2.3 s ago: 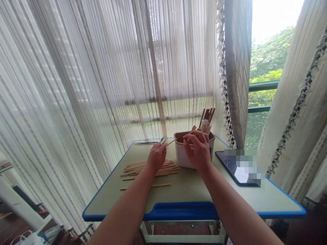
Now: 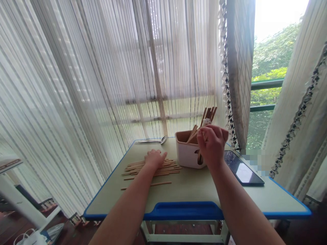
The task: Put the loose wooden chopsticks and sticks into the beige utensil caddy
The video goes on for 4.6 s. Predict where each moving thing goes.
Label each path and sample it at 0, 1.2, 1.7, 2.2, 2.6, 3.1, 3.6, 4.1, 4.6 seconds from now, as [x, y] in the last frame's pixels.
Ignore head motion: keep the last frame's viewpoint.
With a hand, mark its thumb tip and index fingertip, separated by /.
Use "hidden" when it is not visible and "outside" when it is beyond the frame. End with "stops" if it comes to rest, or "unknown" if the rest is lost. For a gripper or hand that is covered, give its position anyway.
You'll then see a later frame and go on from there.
light wooden chopstick: hidden hidden hidden hidden [156, 151] [155, 150] [161, 141] [168, 143] [175, 141]
right hand: [201, 133]/[200, 132] [198, 135]/[197, 134] [197, 136]/[196, 135] [187, 138]/[188, 133] [188, 139]/[190, 134] [189, 139]/[191, 134] [188, 138]/[188, 134] [185, 139]/[185, 133] [188, 136]/[188, 134]

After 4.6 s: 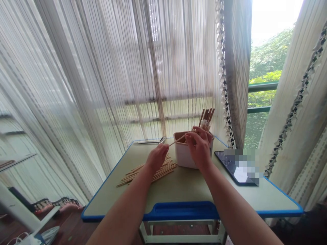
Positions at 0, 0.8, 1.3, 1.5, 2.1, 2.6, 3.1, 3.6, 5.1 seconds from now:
light wooden chopstick: [174, 142] [204, 136] [189, 136] hidden hidden hidden hidden hidden hidden
light wooden chopstick: hidden hidden hidden hidden [160, 147] [167, 145] [184, 136] [200, 135] hidden
left hand: [167, 149]/[169, 149] [164, 155]/[159, 153] [161, 156]/[160, 157] [161, 154]/[160, 155] [162, 148]/[165, 143] [167, 148]/[170, 141] [165, 146]/[154, 134] [165, 152]/[159, 144] [165, 147]/[168, 146]
right hand: [187, 137]/[187, 135] [217, 138]/[214, 133] [188, 136]/[188, 133] [189, 137]/[190, 130] [186, 140]/[186, 137] [181, 143]/[180, 138] [205, 135]/[204, 134] [208, 133]/[208, 131] [184, 142]/[183, 139]

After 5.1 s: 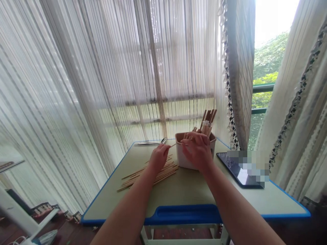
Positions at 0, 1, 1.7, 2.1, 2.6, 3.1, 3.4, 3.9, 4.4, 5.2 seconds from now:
light wooden chopstick: [163, 150] [170, 149] [210, 132] [205, 137] [191, 138] hidden hidden hidden hidden hidden
light wooden chopstick: hidden hidden hidden hidden hidden [156, 156] [159, 152] [165, 149] [168, 147] [215, 129]
left hand: [167, 148]/[169, 148] [174, 151]/[178, 147] [165, 156]/[162, 150] [165, 157]/[161, 152] [161, 157]/[160, 158] [162, 153]/[163, 153] [163, 148]/[166, 147] [166, 150]/[170, 148] [167, 150]/[171, 147] [161, 145]/[161, 140]
right hand: [186, 143]/[185, 140] [182, 145]/[183, 144] [236, 138]/[233, 137] [220, 135]/[218, 133] [194, 137]/[193, 135] [193, 139]/[195, 134] [186, 144]/[183, 140] [183, 144]/[181, 143] [182, 144]/[182, 142] [239, 140]/[235, 136]

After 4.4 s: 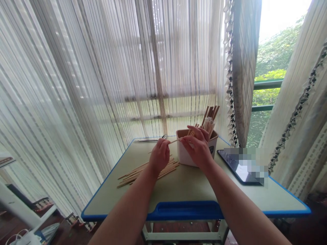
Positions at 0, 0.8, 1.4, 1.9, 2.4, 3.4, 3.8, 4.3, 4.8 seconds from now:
light wooden chopstick: [169, 144] [218, 126] [189, 136] hidden hidden hidden hidden hidden hidden
light wooden chopstick: hidden hidden hidden hidden [160, 149] [162, 146] [163, 143] [176, 141] [183, 138]
left hand: [168, 147]/[171, 144] [161, 142]/[161, 136] [162, 147]/[160, 145] [164, 155]/[164, 157] [166, 146]/[169, 143] [164, 146]/[167, 144] [165, 144]/[166, 144] [166, 146]/[166, 138] [160, 147]/[159, 146]
right hand: [183, 141]/[183, 139] [242, 137]/[238, 133] [192, 134]/[191, 133] [199, 134]/[200, 130] [187, 144]/[186, 141] [190, 141]/[189, 140] [183, 143]/[180, 142] [196, 136]/[194, 136] unknown

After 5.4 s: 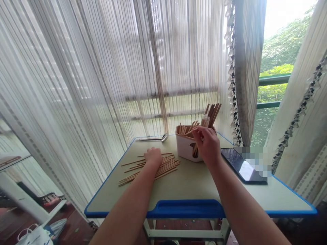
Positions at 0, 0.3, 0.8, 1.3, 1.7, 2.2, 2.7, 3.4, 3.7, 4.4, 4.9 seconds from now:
light wooden chopstick: hidden hidden [158, 149] [158, 150] [159, 150] [158, 150] [159, 144] [170, 142] [183, 138] [190, 135] [194, 134]
left hand: [160, 152]/[159, 153] [160, 151]/[160, 152] [162, 147]/[161, 147] [162, 147]/[162, 148] [162, 147]/[162, 148] [162, 147]/[162, 148] [162, 141]/[163, 140] [170, 145]/[172, 141] [171, 144]/[171, 144] [169, 155]/[165, 154] [167, 156]/[167, 158]
right hand: [195, 132]/[195, 130] [194, 132]/[193, 130] [199, 131]/[199, 130] [197, 132]/[195, 130] [197, 132]/[194, 132] [200, 130]/[199, 132] [195, 137]/[196, 129] [187, 138]/[186, 137] [200, 132]/[197, 133] unknown

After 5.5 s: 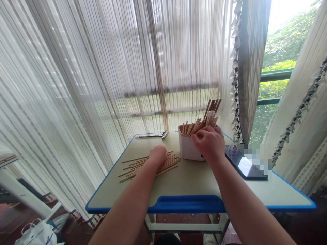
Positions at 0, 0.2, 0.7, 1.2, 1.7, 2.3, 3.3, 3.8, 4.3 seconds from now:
light wooden chopstick: hidden hidden [162, 148] [163, 143] [181, 138] [229, 134] [196, 130] hidden hidden
left hand: [166, 152]/[165, 153] [167, 152]/[165, 153] [169, 144]/[170, 145] [169, 140]/[171, 137] [175, 143]/[175, 139] [173, 148]/[168, 148] [167, 154]/[165, 156] [167, 150]/[167, 151] [165, 154]/[165, 156]
right hand: [194, 134]/[197, 135] [193, 135]/[196, 137] [198, 134]/[199, 134] [185, 142]/[183, 140] [194, 136]/[193, 136] [258, 128]/[239, 135] [193, 129]/[195, 135] [201, 129]/[208, 124] [186, 138]/[187, 140]

